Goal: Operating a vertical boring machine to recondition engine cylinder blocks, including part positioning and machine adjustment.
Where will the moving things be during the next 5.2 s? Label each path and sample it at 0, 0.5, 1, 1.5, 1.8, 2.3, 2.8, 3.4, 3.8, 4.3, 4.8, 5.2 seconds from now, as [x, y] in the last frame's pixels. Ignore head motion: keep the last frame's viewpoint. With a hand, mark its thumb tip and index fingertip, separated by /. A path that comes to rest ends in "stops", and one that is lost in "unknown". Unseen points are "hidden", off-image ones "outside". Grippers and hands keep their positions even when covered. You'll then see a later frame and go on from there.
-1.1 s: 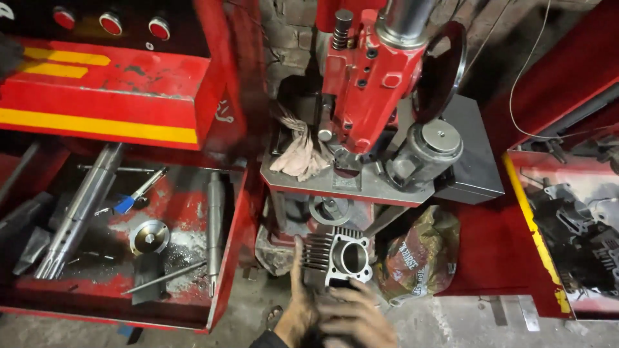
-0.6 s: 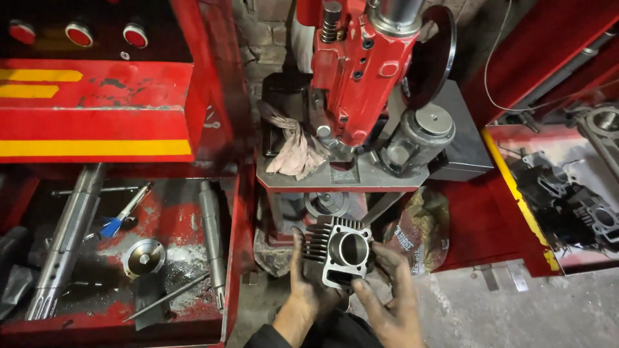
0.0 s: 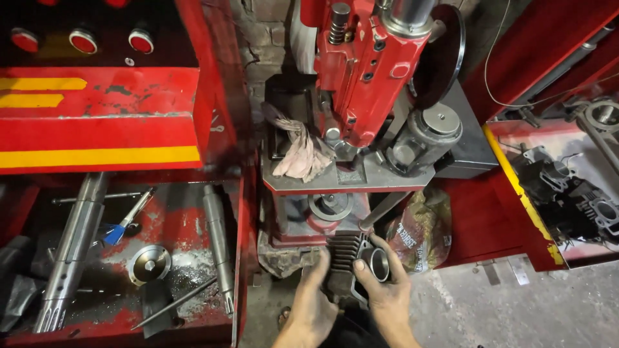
finned engine cylinder block: [355, 266] [373, 249] [380, 251] [380, 234] [377, 234] [355, 228] [355, 223] [369, 223] [348, 209] [332, 203] stops
grey cylindrical metal fixture: [425, 139] [425, 139] [428, 142] [442, 239] [416, 197] hidden hidden hidden hidden hidden hidden hidden
pinkish cloth rag: [302, 152] [302, 152] [302, 152] [302, 152] [302, 152] [302, 152] [302, 152] [302, 152] [302, 152] [302, 152] [298, 136] [303, 116]
left hand: [319, 249]/[344, 244] [340, 237]/[361, 239] [347, 239]/[352, 236] [351, 230]/[362, 232] [347, 230]/[354, 229] [331, 230]/[344, 227] [331, 223]/[342, 222] [340, 217]/[345, 223] [327, 203]/[336, 209] [317, 195]/[308, 198] [302, 135]/[292, 126] [305, 130]/[292, 122]
right hand: [355, 262]/[369, 239] [412, 226]/[402, 207] [455, 115]/[445, 117] [457, 206]/[452, 212] [420, 180]/[418, 182] [365, 199]/[363, 202] [396, 208]/[393, 213] [464, 174]/[451, 186] [349, 203]/[357, 207] [363, 209]/[349, 198] [343, 207]/[361, 217] [345, 220]/[339, 217]

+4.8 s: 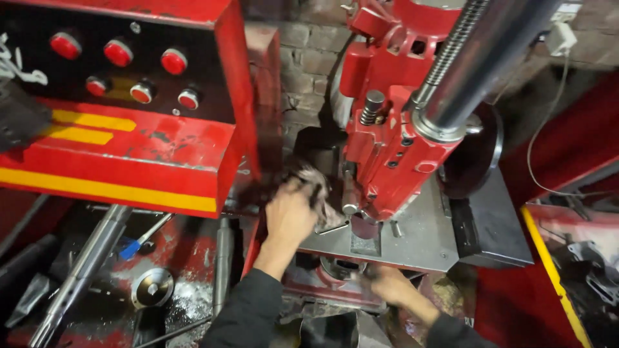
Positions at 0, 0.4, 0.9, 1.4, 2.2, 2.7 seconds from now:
pinkish cloth rag: [317, 196] [325, 180] hidden hidden hidden hidden
right hand: [352, 275]/[370, 289] [346, 301]/[342, 294] unknown

